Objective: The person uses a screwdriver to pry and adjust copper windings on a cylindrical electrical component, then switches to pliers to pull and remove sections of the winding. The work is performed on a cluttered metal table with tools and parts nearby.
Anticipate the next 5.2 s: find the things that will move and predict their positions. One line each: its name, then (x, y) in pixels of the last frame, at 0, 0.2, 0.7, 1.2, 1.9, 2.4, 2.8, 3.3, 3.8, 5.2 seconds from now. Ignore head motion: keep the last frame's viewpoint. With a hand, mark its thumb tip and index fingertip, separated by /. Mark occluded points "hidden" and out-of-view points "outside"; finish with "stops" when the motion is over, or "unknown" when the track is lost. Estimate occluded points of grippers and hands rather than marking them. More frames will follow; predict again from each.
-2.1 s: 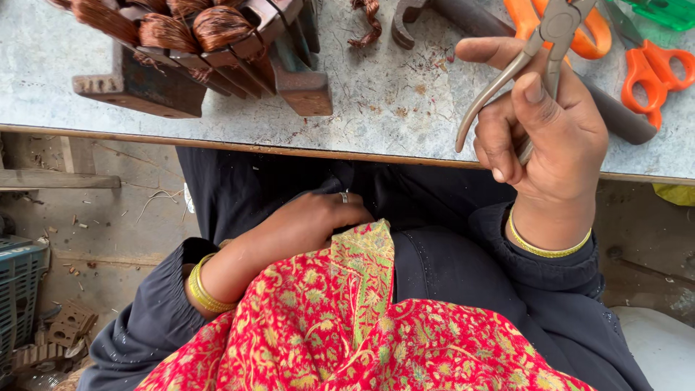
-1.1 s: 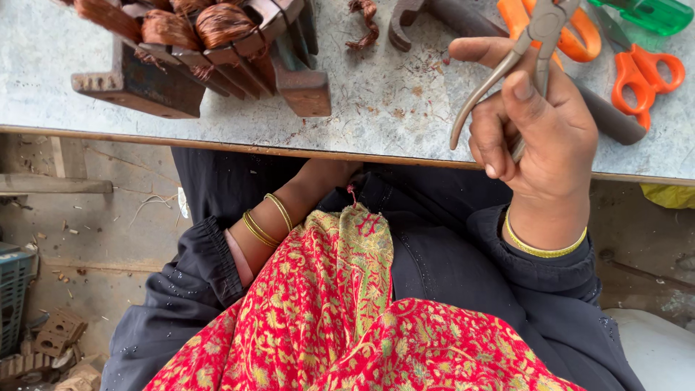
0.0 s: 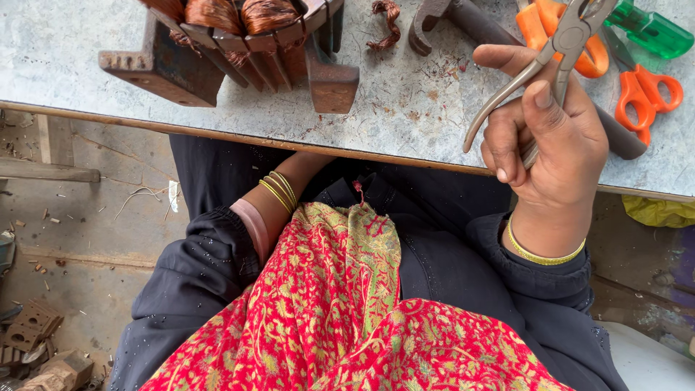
metal long-nose pliers: (569, 36) (570, 35) (565, 37) (565, 37) (569, 33) (565, 37) (563, 32) (543, 39) (545, 36) (432, 111)
right hand: (553, 88)/(485, 63) (552, 84)/(487, 62) (550, 90)/(487, 61) (550, 90)/(485, 67) (553, 86)/(484, 64) (552, 89)/(483, 69) (547, 81)/(480, 64) (529, 90)/(468, 71) (530, 82)/(468, 60) (451, 155)/(401, 132)

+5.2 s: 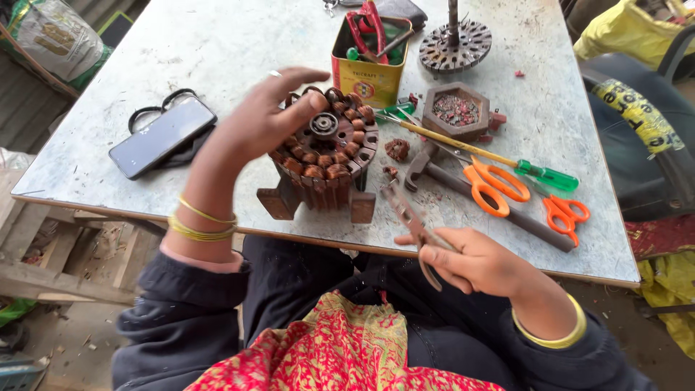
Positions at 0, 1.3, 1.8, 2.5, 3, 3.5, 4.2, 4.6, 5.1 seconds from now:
metal long-nose pliers: (415, 226) (393, 210) (384, 192) (384, 196) (369, 212) (383, 210) (396, 182) (401, 164) (420, 172)
cylindrical motor stator with copper windings: (323, 152) (315, 166) (310, 161) (307, 160) (311, 165) stops
small copper winding bundle: (337, 171) (337, 171) (337, 171) (337, 172) (341, 179) (345, 175) (348, 171) (350, 153) (411, 131)
left hand: (320, 100)/(325, 78) (290, 93)/(305, 111) (285, 101)/(292, 96) (309, 96)/(312, 90) (316, 91)/(319, 106) (322, 90)/(323, 106) (324, 92)/(324, 101) (324, 89)/(324, 98) (323, 95)/(323, 99)
right hand: (427, 249)/(399, 239) (398, 238)/(391, 237) (391, 223)/(416, 219) (386, 222)/(383, 219) (394, 230)/(368, 246) (379, 234)/(372, 232) (412, 195)/(407, 171) (420, 172)/(412, 154) (425, 189)/(407, 188)

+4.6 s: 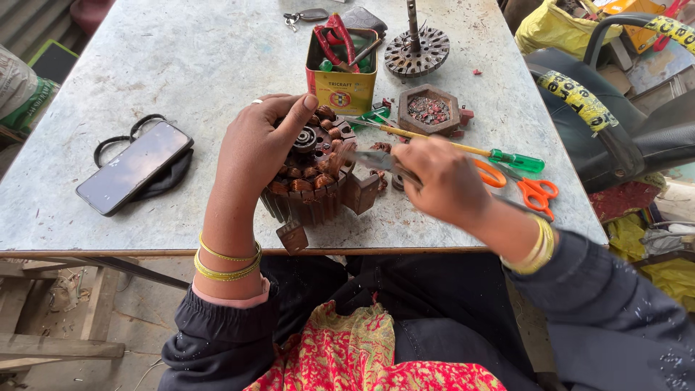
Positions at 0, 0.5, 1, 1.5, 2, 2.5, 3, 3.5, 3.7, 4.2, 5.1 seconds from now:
metal long-nose pliers: (389, 164) (404, 171) (400, 168) (380, 218) (372, 202) (358, 192) (361, 200) (371, 206) (372, 208) (369, 203) (362, 209)
small copper winding bundle: (340, 157) (392, 133) (394, 142) stops
left hand: (314, 96)/(310, 107) (313, 103)/(309, 107) (313, 101)/(309, 106) (305, 101)/(292, 110) (307, 111)/(286, 107) (307, 118)/(272, 98) (326, 135)/(277, 99) (338, 164)/(285, 103) (343, 165)/(287, 102) (316, 95)/(309, 104) (317, 99)/(307, 108)
right hand: (407, 170)/(398, 154) (410, 187)/(392, 188) (409, 184)/(385, 207) (388, 239)/(401, 250) (382, 219)/(405, 223) (366, 205)/(380, 209) (362, 213)/(372, 218) (375, 239)/(374, 218) (390, 248)/(366, 229) (386, 239)/(388, 211) (380, 254)/(366, 240)

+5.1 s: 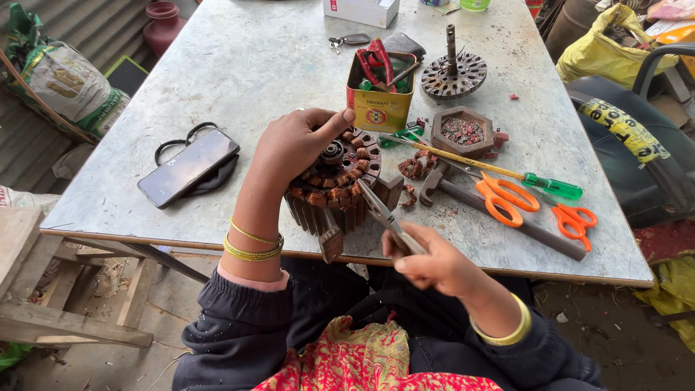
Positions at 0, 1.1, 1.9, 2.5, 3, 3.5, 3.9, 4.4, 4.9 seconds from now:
metal long-nose pliers: (388, 220) (379, 225) (388, 207) (378, 207) (380, 220) (383, 216) (386, 202) (373, 215) (433, 197)
cylindrical motor stator with copper windings: (331, 181) (331, 181) (332, 181) (306, 185) (311, 178) (317, 173) (332, 175) (329, 178) (326, 180)
small copper winding bundle: (358, 188) (358, 188) (358, 188) (358, 188) (358, 188) (358, 188) (358, 188) (355, 184) (419, 164)
left hand: (353, 115)/(342, 124) (353, 122)/(337, 127) (353, 121)/(338, 128) (339, 155)/(331, 112) (359, 227)/(367, 197) (370, 228)/(371, 191) (351, 118)/(342, 94) (356, 118)/(347, 131) (351, 119)/(341, 132)
right hand: (403, 265)/(391, 251) (402, 269)/(384, 263) (424, 238)/(407, 198) (416, 240)/(394, 195) (393, 248)/(398, 223) (395, 253)/(387, 216) (399, 229)/(384, 232) (391, 234)/(372, 247) (444, 218)/(432, 231)

